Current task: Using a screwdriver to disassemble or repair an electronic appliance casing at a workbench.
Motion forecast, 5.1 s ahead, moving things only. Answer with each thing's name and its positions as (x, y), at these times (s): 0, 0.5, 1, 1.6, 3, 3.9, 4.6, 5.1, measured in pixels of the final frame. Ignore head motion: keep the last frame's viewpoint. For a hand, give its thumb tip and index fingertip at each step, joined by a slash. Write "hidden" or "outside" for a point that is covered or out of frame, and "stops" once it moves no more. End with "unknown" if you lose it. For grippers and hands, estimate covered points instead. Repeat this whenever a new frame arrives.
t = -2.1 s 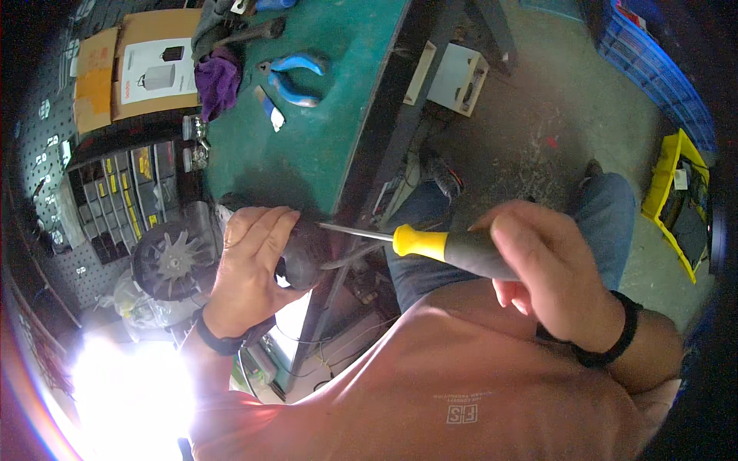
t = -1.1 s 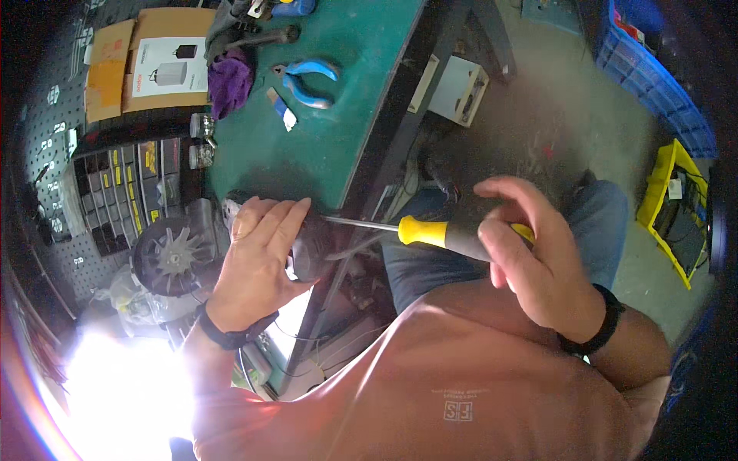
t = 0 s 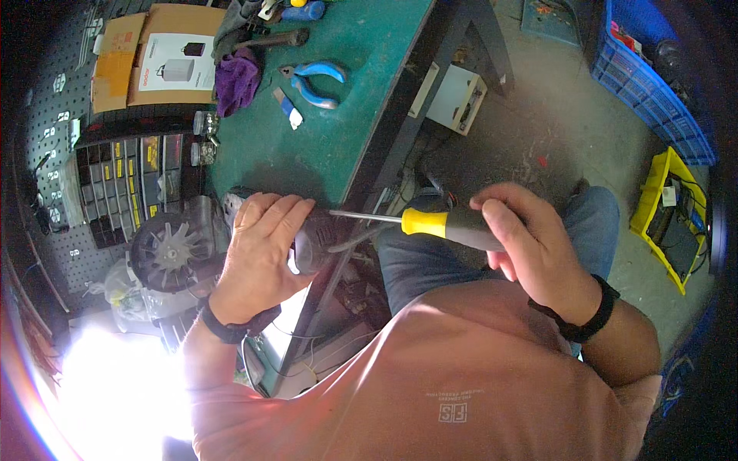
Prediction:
yellow and black screwdriver: (434, 224) (433, 222) (435, 222) (435, 225) (425, 225) (429, 221) (426, 211) (435, 221)
right hand: (472, 220)/(478, 205) (482, 214)/(481, 197) (473, 231)/(466, 230) (475, 221)/(469, 221) (459, 245)/(465, 192) (466, 252)/(468, 190) (470, 237)/(469, 202) (470, 244)/(471, 210)

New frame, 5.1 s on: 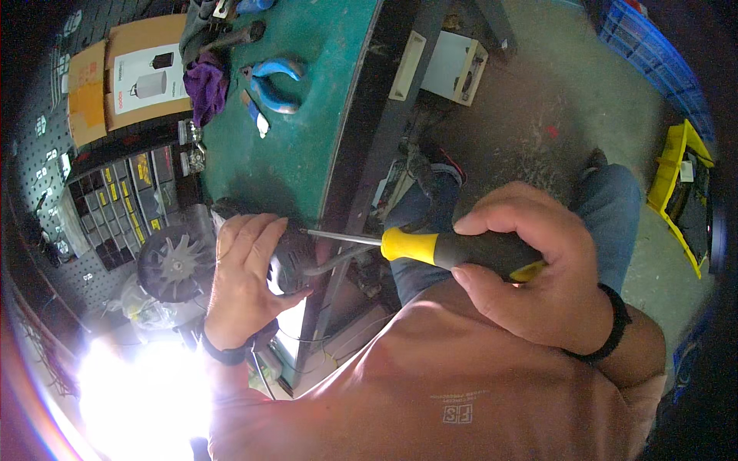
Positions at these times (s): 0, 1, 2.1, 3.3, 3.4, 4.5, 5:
yellow and black screwdriver: (422, 247) (410, 249) (407, 258) (411, 261) (409, 258) (410, 255) (424, 239)
right hand: (467, 271)/(467, 233) (462, 250)/(452, 219) (460, 293)/(466, 231) (455, 292)/(466, 231) (460, 301)/(469, 236) (453, 297)/(452, 252) (474, 269)/(463, 222)

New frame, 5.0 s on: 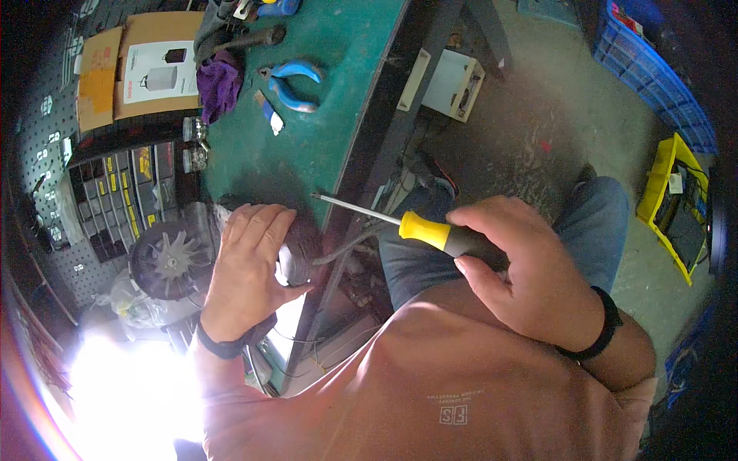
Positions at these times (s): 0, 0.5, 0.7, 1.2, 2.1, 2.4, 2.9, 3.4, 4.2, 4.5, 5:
yellow and black screwdriver: (427, 232) (427, 248) (422, 249) (419, 246) (411, 248) (409, 251) (403, 257) (404, 241) (399, 259) (406, 261) (409, 235)
right hand: (471, 259)/(462, 216) (465, 275)/(456, 236) (466, 279)/(453, 240) (461, 272)/(450, 236) (450, 271)/(443, 240) (445, 274)/(439, 241) (446, 260)/(446, 205) (444, 261)/(445, 197) (440, 297)/(450, 237) (448, 298)/(454, 247) (461, 265)/(465, 210)

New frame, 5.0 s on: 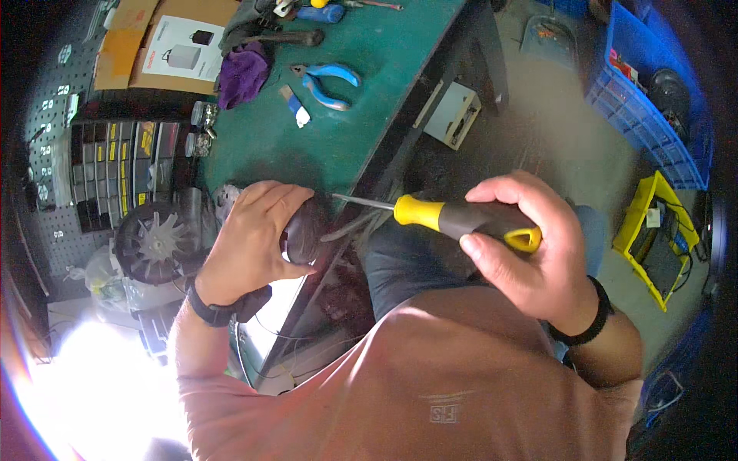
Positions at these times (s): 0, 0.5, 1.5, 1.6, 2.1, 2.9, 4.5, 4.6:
yellow and black screwdriver: (432, 214) (435, 177) (289, 81) (262, 99) (266, 120) (271, 149) stops
black plastic appliance body: (259, 212) (259, 214) (259, 214) (259, 214) (259, 214) hidden (243, 215) (245, 212)
left hand: (305, 269)/(307, 193) (318, 236)/(302, 165) (205, 258)/(208, 278) (208, 284)/(207, 299) (215, 293)/(218, 299) (225, 304)/(224, 308) (293, 254)/(277, 194) (295, 251)/(283, 189)
right hand: (471, 244)/(477, 199) (473, 182)/(479, 166) (317, 84)/(327, 57) (267, 99)/(287, 80) (284, 112)/(284, 103) (223, 219)/(223, 210) (317, 248)/(287, 191) (317, 248)/(289, 193)

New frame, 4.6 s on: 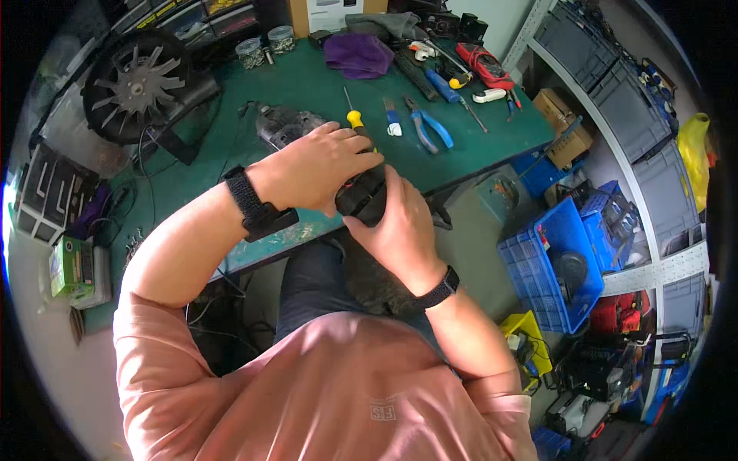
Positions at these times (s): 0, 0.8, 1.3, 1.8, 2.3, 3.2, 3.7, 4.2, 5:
black plastic appliance body: (304, 144) (311, 161) (286, 175) (295, 174) (293, 175) (291, 178) (296, 184) (301, 180) (297, 173)
black appliance end cap: (367, 198) (382, 218) (367, 233) (373, 230) (367, 235) (367, 249) (359, 250) (373, 257) (343, 246)
left hand: (328, 206)/(377, 160) (328, 210)/(366, 162) (294, 212)/(306, 152) (304, 215)/(320, 152) (305, 215)/(314, 154) (307, 225)/(311, 178) (306, 234)/(318, 187) (323, 240)/(344, 201) (300, 225)/(346, 190)
right hand: (354, 216)/(387, 166) (353, 235)/(397, 187) (328, 248)/(384, 188) (336, 245)/(392, 186) (331, 250)/(388, 189) (334, 263)/(385, 209) (332, 276)/(381, 228) (346, 279)/(390, 244) (350, 269)/(361, 244)

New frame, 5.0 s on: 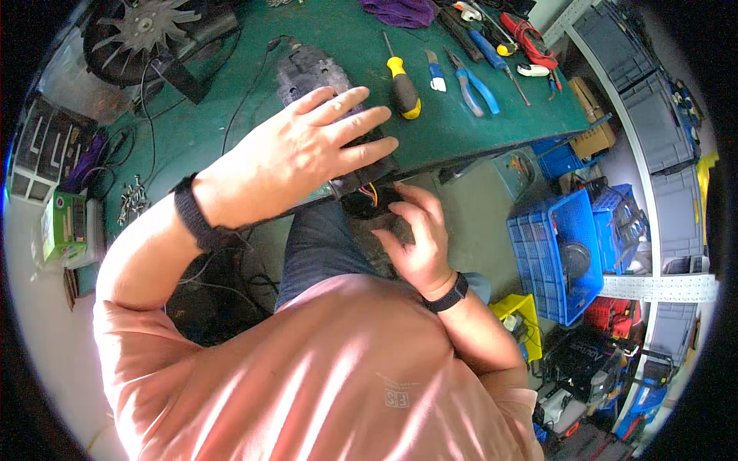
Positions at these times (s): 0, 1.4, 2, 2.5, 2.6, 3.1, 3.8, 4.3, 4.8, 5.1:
yellow and black screwdriver: (399, 74) (399, 74) (400, 74) (469, 49) (521, 66) (470, 167) (452, 168) (450, 164) (429, 158) (425, 150)
black appliance end cap: (372, 204) (359, 210) (371, 211) stops
left hand: (328, 175)/(392, 140) (373, 234)/(374, 207) (374, 236)/(374, 202) (376, 238)/(376, 202) (374, 236)/(377, 200) (372, 233)/(374, 202) (372, 233)/(373, 207) stops
right hand: (377, 230)/(393, 204) (373, 230)/(374, 214) (404, 93)/(432, 77) (508, 62)/(510, 48) (588, 82)/(576, 63) (515, 144)/(524, 138) (489, 140)/(505, 133) (486, 131)/(496, 125) (450, 129)/(467, 118) (456, 128)/(453, 99)

